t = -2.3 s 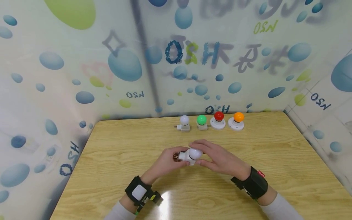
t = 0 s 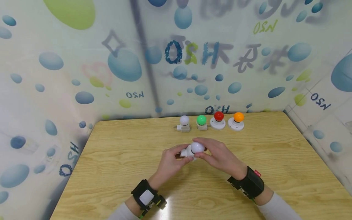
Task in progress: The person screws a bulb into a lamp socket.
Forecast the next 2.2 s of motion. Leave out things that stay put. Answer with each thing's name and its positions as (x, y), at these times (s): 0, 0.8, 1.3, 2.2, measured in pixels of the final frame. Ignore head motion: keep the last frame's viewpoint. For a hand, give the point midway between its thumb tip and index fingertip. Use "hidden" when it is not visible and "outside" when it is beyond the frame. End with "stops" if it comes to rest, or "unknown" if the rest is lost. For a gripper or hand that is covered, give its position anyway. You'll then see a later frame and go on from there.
white light bulb: (197, 147) (198, 147) (190, 143) (160, 121)
white plug-in lamp socket: (188, 152) (188, 153) (179, 146) (159, 129)
left hand: (189, 152) (189, 153) (180, 147) (155, 126)
right hand: (191, 149) (192, 149) (194, 147) (204, 150)

